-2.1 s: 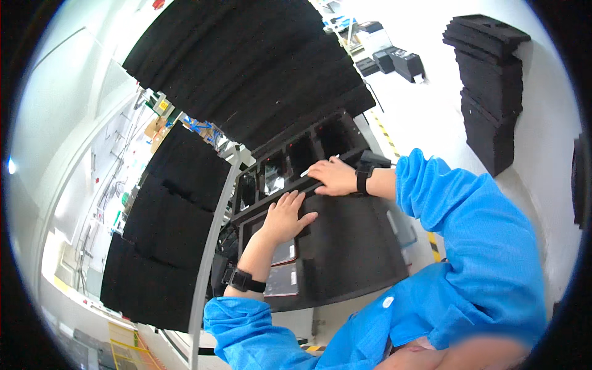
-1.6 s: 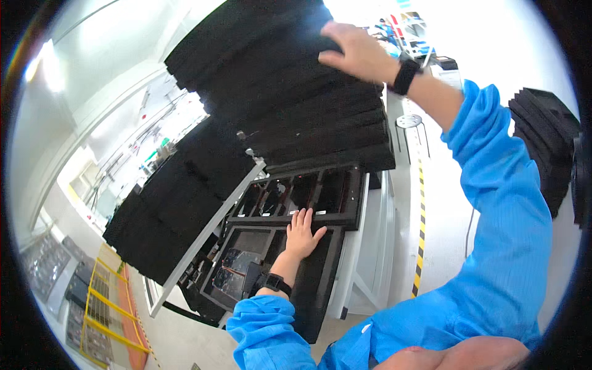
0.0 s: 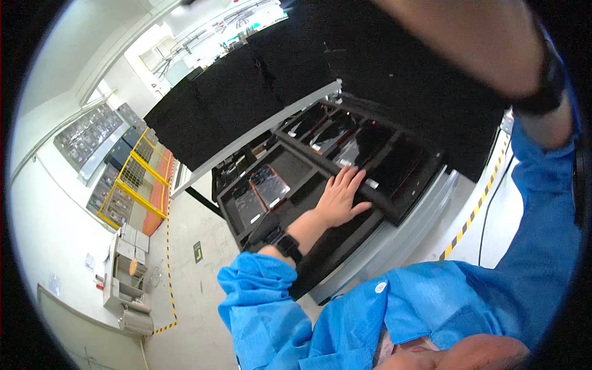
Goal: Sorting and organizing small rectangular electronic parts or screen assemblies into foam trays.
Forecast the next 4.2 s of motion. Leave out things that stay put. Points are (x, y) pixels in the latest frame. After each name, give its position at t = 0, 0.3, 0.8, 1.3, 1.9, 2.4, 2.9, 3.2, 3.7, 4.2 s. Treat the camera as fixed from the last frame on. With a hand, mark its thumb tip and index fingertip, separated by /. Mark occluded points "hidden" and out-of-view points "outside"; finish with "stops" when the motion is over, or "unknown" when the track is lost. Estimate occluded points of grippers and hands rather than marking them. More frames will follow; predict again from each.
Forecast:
black four-slot foam tray: hidden (360, 131) (374, 137) stops
red-edged phone screen assembly: (247, 205) (247, 205) (259, 191) (257, 191) (408, 164) (417, 165) stops
red-edged phone screen assembly: (269, 186) (269, 186) (269, 186) (269, 186) hidden hidden (284, 167) (285, 165) (290, 158) (344, 118)
left hand: (367, 206)/(361, 171) (295, 224)/(288, 201) (270, 194)/(255, 187) (251, 180)/(255, 180) (391, 143)/(389, 143) (368, 172)/(370, 145) (293, 166)/(267, 157) (282, 163)/(274, 166) (285, 157)/(287, 159) (324, 118)/(330, 121)
right hand: outside (413, 191)/(411, 174) (404, 202)/(408, 184) (392, 202)/(394, 184) (394, 215)/(394, 205) (399, 218)/(398, 210) (401, 215)/(398, 207) unknown

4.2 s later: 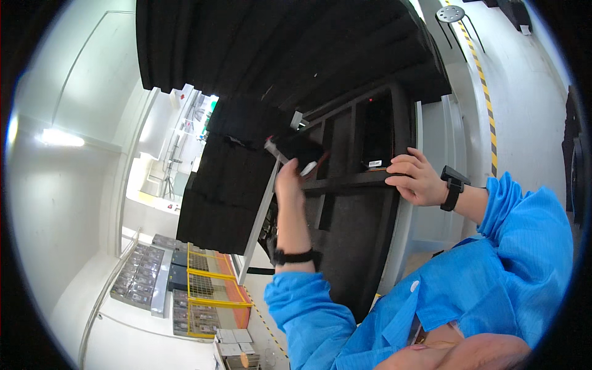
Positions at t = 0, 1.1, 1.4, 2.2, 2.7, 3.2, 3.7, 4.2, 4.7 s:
black two-compartment foam tray: (340, 240) (340, 240) (340, 240) (328, 243) (322, 264) (338, 245) hidden hidden hidden
red-edged phone screen assembly: (298, 152) (336, 143) stops
left hand: (293, 160)/(299, 158) (290, 181)/(274, 190) (304, 163)/(291, 172) (379, 305)/(365, 276) (351, 337)/(345, 325) (405, 361)/(401, 359) (450, 301)/(453, 292) (500, 278)/(493, 261) (427, 268)/(418, 258)
right hand: (401, 184)/(389, 183) (402, 188)/(389, 187) (405, 187)/(391, 188) (392, 235)/(377, 226) (380, 314)/(357, 296) (426, 323)/(421, 324) unknown

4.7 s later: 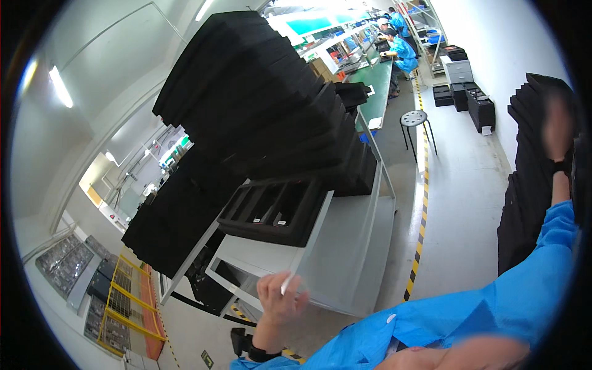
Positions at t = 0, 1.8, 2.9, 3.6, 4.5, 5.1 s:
left hand: (304, 288)/(296, 277) (239, 359)/(227, 355) (205, 350)/(196, 345) (140, 275)/(129, 267) (130, 232)/(122, 226) (127, 238)/(117, 239)

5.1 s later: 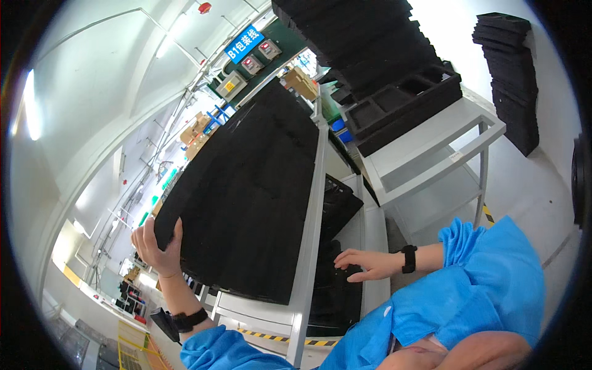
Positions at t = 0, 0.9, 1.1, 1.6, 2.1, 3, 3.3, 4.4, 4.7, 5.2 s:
left hand: (175, 221)/(152, 220) (153, 229)/(141, 240) (175, 246)/(157, 263) (251, 245)/(227, 257) (273, 224)/(258, 232) (262, 192)/(219, 201) (260, 185)/(221, 196) (214, 245)/(186, 238) (259, 176)/(218, 187) (258, 186)/(209, 201)
right hand: (351, 279)/(338, 266) (471, 240)/(464, 229) (504, 219)/(496, 211) (522, 167)/(515, 164) (518, 148)/(512, 144) (534, 198)/(533, 199) (530, 194)/(531, 196) (525, 198)/(525, 198) (530, 198)/(531, 198) (540, 211)/(541, 212)

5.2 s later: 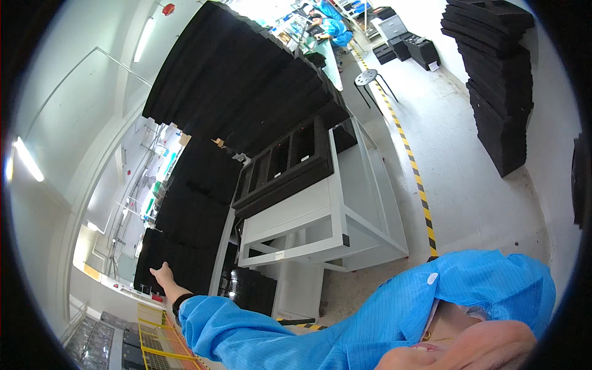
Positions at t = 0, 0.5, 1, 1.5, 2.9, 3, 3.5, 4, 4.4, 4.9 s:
black two-compartment foam tray: (148, 259) (148, 259) (140, 265) (142, 255) (229, 273) (247, 268) (282, 243) stops
red-edged phone screen assembly: hidden hidden hidden hidden (269, 223) (269, 223) (269, 223) (269, 223) (281, 216) (255, 211)
left hand: (165, 262)/(149, 268) (169, 270)/(151, 275) (152, 286)/(134, 289) (142, 280)/(130, 283) (194, 298)/(198, 287) (204, 291)/(211, 280) (247, 274)/(240, 264) (255, 207)/(243, 193) (251, 206)/(241, 199) (288, 225)/(277, 206)
right hand: (475, 271)/(478, 270) (484, 251)/(487, 250) (471, 164)/(471, 159) unknown

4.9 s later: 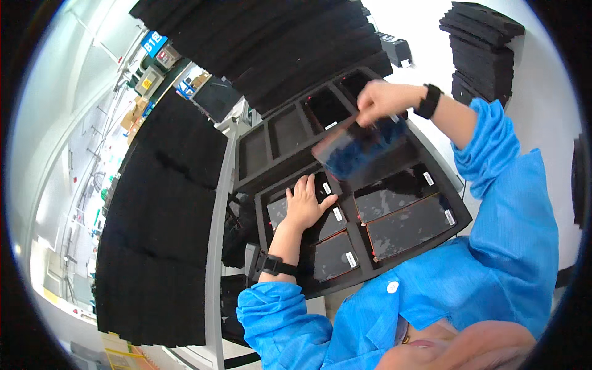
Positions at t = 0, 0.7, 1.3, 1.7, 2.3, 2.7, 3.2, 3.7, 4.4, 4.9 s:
black two-compartment foam tray: (353, 220) (353, 220) (353, 220) (353, 220) (353, 220) (353, 220) (353, 220) (353, 220) (353, 220) (340, 209)
red-edged phone screen assembly: (359, 146) (283, 137) (284, 132) stops
red-edged phone screen assembly: (395, 192) (395, 192) (396, 191) (266, 136) (252, 154) stops
right hand: (361, 122)/(372, 116) (286, 151)/(281, 139) (393, 191)/(399, 171) (260, 124)/(276, 129) (260, 174)/(251, 163) (257, 171)/(253, 165) (313, 200)/(295, 182) (411, 203)/(405, 179) (413, 227)/(410, 203) (418, 211)/(410, 191)

